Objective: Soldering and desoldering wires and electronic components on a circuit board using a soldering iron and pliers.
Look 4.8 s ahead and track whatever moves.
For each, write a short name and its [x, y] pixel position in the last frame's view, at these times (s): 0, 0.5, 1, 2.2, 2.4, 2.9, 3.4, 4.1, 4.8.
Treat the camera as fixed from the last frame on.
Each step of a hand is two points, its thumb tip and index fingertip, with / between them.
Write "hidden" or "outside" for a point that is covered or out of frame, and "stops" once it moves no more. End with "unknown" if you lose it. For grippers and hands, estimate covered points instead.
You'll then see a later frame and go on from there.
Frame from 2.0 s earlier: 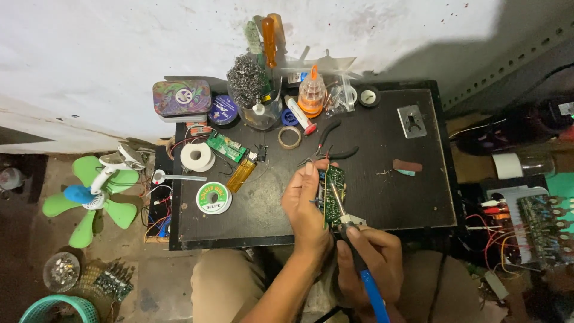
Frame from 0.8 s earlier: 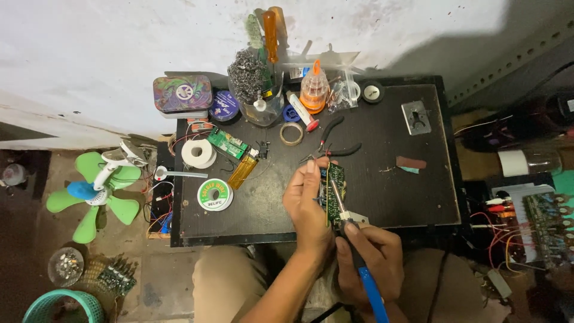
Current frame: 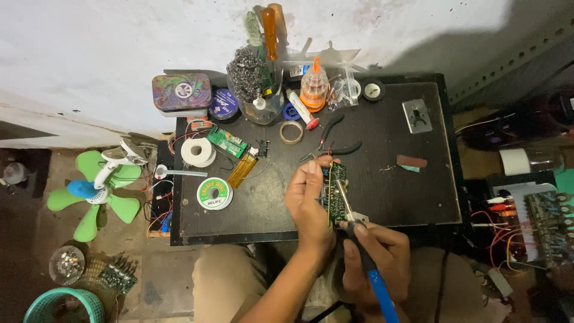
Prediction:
green circuit board with wires: [337, 193] [338, 192] [344, 193] [361, 190] [348, 190] stops
blue-handled soldering iron: [368, 260] [374, 261] [410, 223] [404, 213] [416, 225] [390, 255] [382, 257] [378, 256] [374, 256]
left hand: [314, 167]/[331, 163] [311, 163]/[336, 165] [316, 168]/[333, 167] [345, 187]/[356, 179] [321, 171]/[335, 164] [331, 170]/[325, 184] [328, 169]/[331, 167] [330, 170]/[329, 175] [330, 168]/[334, 165]
right hand: [351, 243]/[358, 228] [359, 244]/[369, 229] [394, 212]/[408, 192] [358, 211]/[410, 171] [404, 225]/[413, 193] [374, 252]/[390, 233] [366, 256]/[385, 237] [362, 254]/[378, 239] [360, 257]/[378, 239]

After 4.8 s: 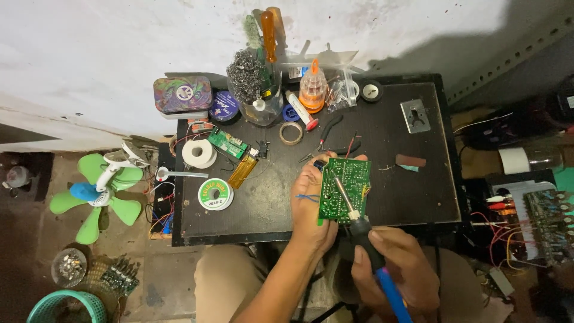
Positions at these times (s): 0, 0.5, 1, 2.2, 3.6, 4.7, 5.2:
left hand: [328, 168]/[332, 164] [324, 165]/[335, 158] [327, 169]/[330, 168] [331, 171]/[327, 180] [325, 166]/[339, 161] [313, 166]/[338, 159] [312, 164]/[338, 159]

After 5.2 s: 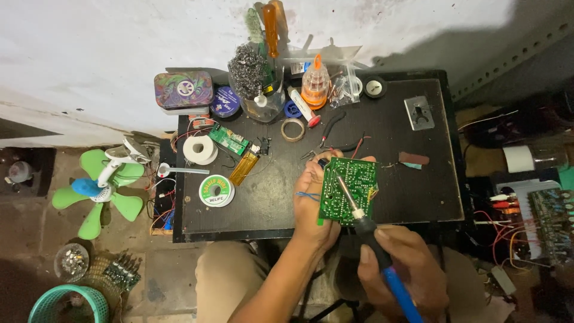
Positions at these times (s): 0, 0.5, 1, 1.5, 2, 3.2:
green circuit board with wires: [348, 191] [349, 192] [348, 191] [349, 191] [351, 196] [369, 221]
blue-handled soldering iron: [381, 253] [389, 252] [388, 251] [392, 253] [438, 237] [477, 173]
left hand: [314, 162]/[340, 156] [316, 161]/[342, 157] [314, 161]/[341, 159] [315, 161]/[341, 158] [317, 162]/[346, 160] [357, 172]/[376, 186]
right hand: [364, 251]/[379, 236] [373, 253]/[385, 233] [371, 248]/[383, 232] [378, 255]/[392, 234] [416, 225]/[437, 209] [497, 154]/[453, 179]

